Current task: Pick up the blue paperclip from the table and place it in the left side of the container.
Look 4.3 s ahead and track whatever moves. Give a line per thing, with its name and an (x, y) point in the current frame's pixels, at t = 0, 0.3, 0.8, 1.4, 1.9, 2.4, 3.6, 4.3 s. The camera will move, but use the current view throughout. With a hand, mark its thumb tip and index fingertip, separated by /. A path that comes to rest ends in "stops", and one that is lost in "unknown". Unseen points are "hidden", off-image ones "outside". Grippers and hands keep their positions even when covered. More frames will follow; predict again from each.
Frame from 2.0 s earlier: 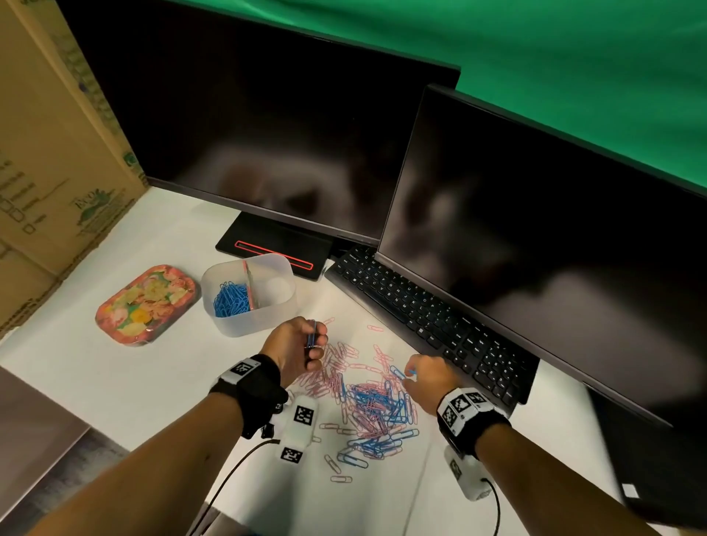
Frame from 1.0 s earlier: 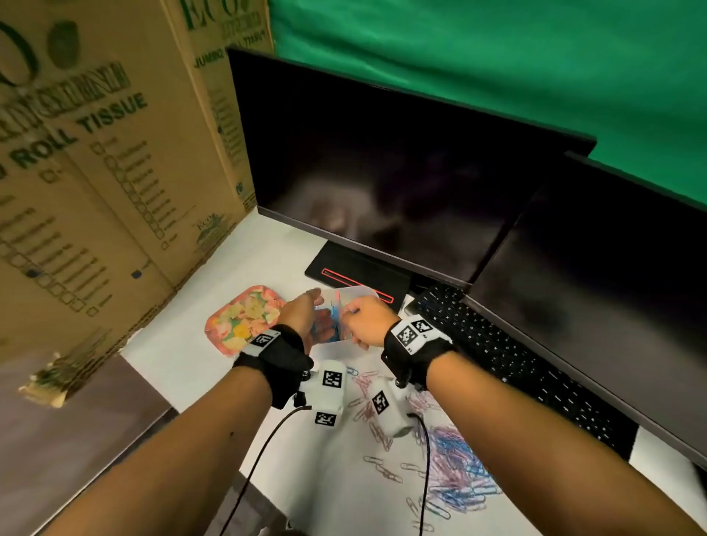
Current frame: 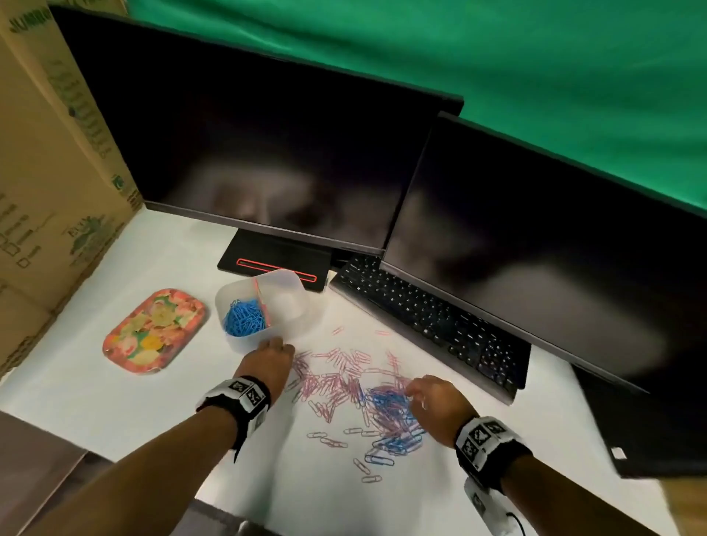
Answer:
small bunch of blue paperclips: hidden hidden hidden hidden (349, 395) hidden (237, 314) hidden
small bunch of blue paperclips: hidden hidden hidden hidden (432, 406) hidden (264, 308) hidden
left hand: (273, 367)/(285, 348) (278, 368)/(283, 348) (335, 371)/(348, 370) (356, 391)/(356, 388) (342, 392)/(354, 385) (354, 390)/(357, 390) (240, 289)/(250, 294) (222, 277)/(230, 273)
right hand: (414, 401)/(405, 394) (397, 400)/(393, 386) (398, 393)/(393, 397) (428, 401)/(426, 392) (429, 390)/(426, 389) (443, 401)/(438, 400) (278, 320)/(272, 314) (309, 302)/(300, 298)

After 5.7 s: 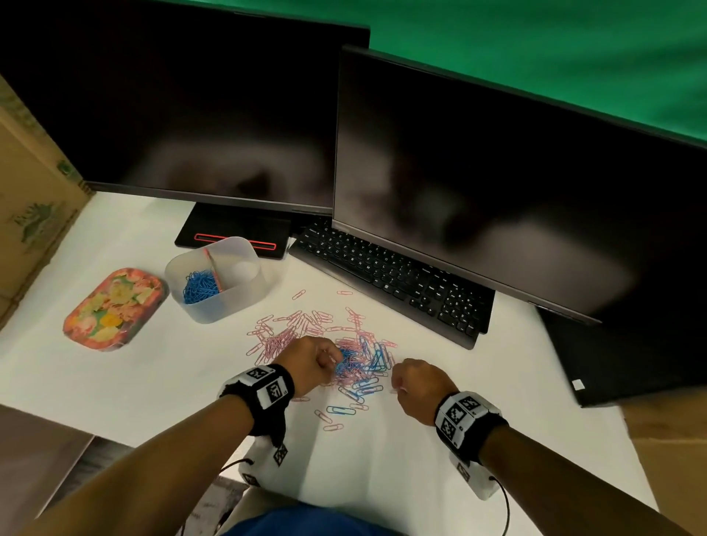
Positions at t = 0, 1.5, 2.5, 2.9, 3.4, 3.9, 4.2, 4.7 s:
small bunch of blue paperclips: hidden hidden (316, 364) hidden hidden hidden hidden (292, 343)
small bunch of blue paperclips: hidden hidden (387, 371) (399, 360) (391, 362) (383, 364) (379, 364) (365, 345)
left hand: (324, 375)/(340, 368) (344, 405)/(347, 402) (320, 352)/(329, 357) (353, 371)/(358, 379) (354, 389)/(355, 389) (328, 350)/(335, 343) (312, 346)/(326, 344) (299, 329)/(310, 324)
right hand: (402, 386)/(394, 384) (376, 387)/(366, 382) (386, 363)/(374, 355) (400, 350)/(391, 347) (400, 350)/(390, 355) (383, 355)/(373, 350) (380, 362)/(382, 361) (374, 353)/(376, 358)

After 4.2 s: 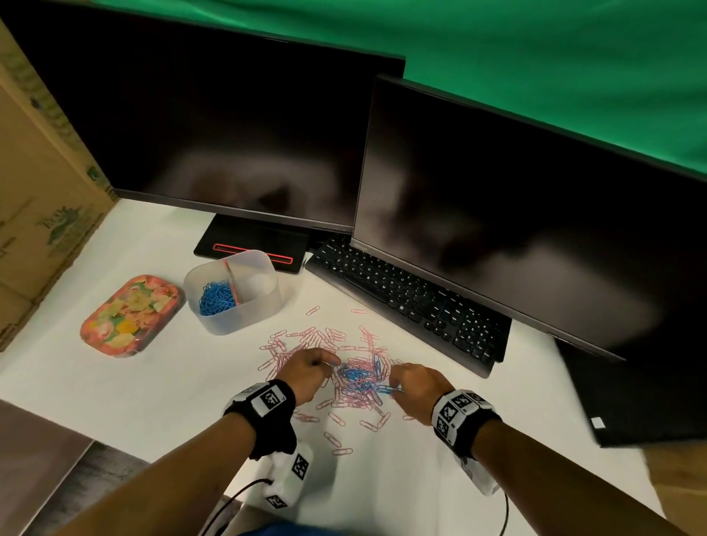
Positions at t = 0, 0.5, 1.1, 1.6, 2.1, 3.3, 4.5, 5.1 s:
small bunch of blue paperclips: hidden (305, 362) (263, 334) hidden hidden hidden hidden hidden
small bunch of blue paperclips: (391, 388) (378, 368) (324, 325) hidden hidden hidden hidden hidden
left hand: (325, 366)/(340, 364) (313, 348)/(324, 343) (274, 313)/(280, 318) (195, 253)/(202, 265) (228, 284)/(234, 281) (326, 367)/(330, 373) (335, 362)/(342, 362) (325, 365)/(329, 366)
right hand: (393, 385)/(394, 385) (387, 376)/(389, 382) (328, 328)/(329, 332) (208, 274)/(212, 282) (297, 287)/(286, 282) (379, 384)/(372, 380) (381, 363)/(379, 366) (379, 374)/(376, 357)

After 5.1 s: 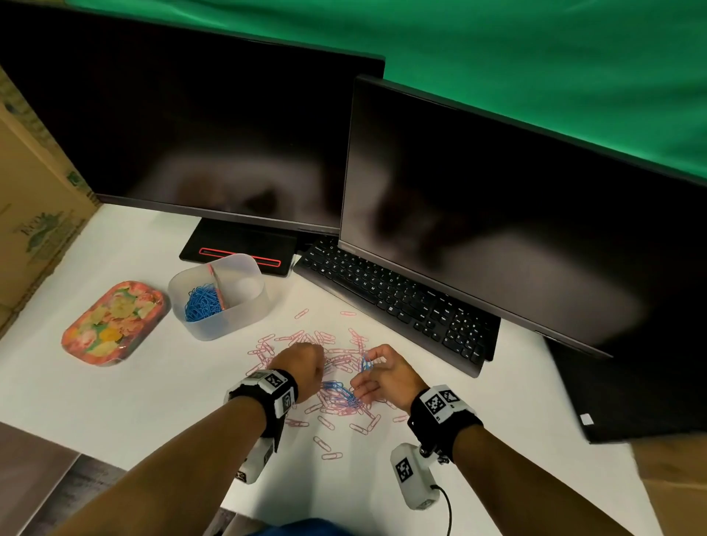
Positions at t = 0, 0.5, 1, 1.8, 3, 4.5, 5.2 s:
small bunch of blue paperclips: (366, 364) (365, 364) (333, 383) (369, 367) hidden (374, 345) hidden
left hand: (314, 368)/(318, 369) (304, 369)/(318, 362) (305, 358)/(309, 361) (320, 365)/(327, 368) (343, 387)/(346, 387) (313, 348)/(325, 342) (179, 269)/(188, 272)
right hand: (368, 377)/(365, 360) (370, 376)/(355, 368) (343, 383)/(348, 378) (368, 361)/(362, 348) (378, 358)/(377, 359) (380, 355)/(388, 358) (201, 288)/(207, 297)

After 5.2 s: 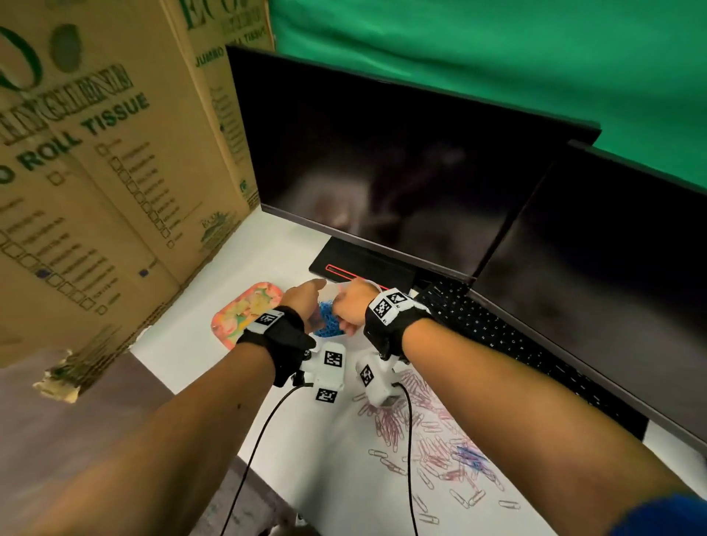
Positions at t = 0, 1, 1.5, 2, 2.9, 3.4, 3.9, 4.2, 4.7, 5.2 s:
small bunch of blue paperclips: hidden hidden hidden (456, 420) hidden hidden (465, 442) (451, 415) (352, 343) hidden
left hand: (321, 286)/(325, 290) (461, 451)/(461, 447) (454, 434)/(453, 434) (447, 424)/(464, 424) (460, 444)/(462, 442) (459, 450)/(466, 451) (455, 440)/(457, 441) (445, 424)/(452, 418) (359, 330)/(365, 334) (326, 283)/(323, 288)
right hand: (337, 309)/(339, 317) (509, 455)/(504, 451) (502, 468)/(514, 465) (536, 464)/(527, 458) (517, 469)/(510, 474) (488, 472)/(490, 464) (497, 466)/(495, 453) (488, 466)/(482, 458) (427, 386)/(427, 397) (339, 306)/(336, 304)

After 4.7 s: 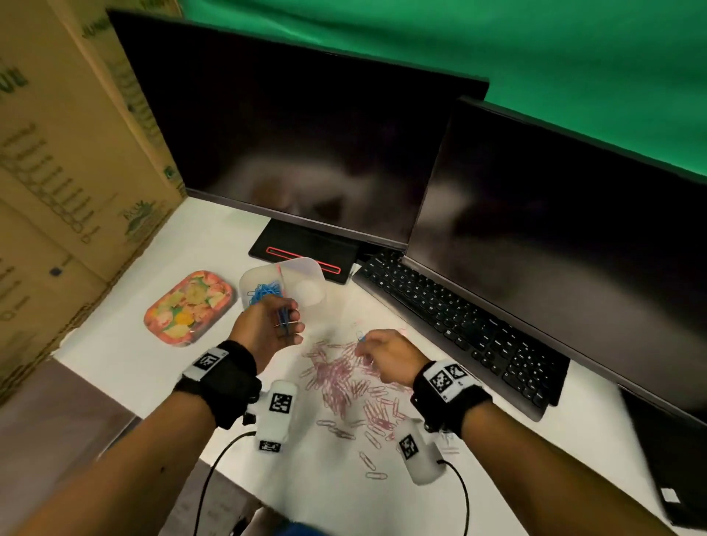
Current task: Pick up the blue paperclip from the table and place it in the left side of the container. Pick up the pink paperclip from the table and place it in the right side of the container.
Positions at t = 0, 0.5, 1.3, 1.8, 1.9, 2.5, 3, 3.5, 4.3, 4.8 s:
pile of pink paperclips: (356, 392) (356, 392) (373, 395) (386, 403) (378, 401) (377, 404) (377, 396) (374, 394) (363, 409) (363, 409)
small bunch of pink paperclips: hidden hidden hidden hidden hidden hidden hidden (347, 381) (306, 291) (306, 297)
small bunch of pink paperclips: hidden hidden hidden hidden hidden hidden hidden (404, 386) (326, 296) (317, 275)
left hand: (291, 305)/(297, 308) (258, 262)/(258, 269) (365, 359)/(358, 317) (363, 389)/(379, 356) (347, 378)/(355, 340) (338, 438)/(340, 356) (359, 399)/(365, 379) (344, 381)/(354, 380) (295, 289)/(297, 276) (284, 365)/(290, 351)
right hand: (365, 352)/(363, 362) (273, 285)/(272, 284) (387, 402)/(402, 371) (387, 351)/(394, 321) (385, 357)/(391, 326) (449, 428)/(461, 376) (397, 396)/(395, 381) (398, 385)/(398, 377) (327, 293)/(318, 290) (313, 280)/(310, 272)

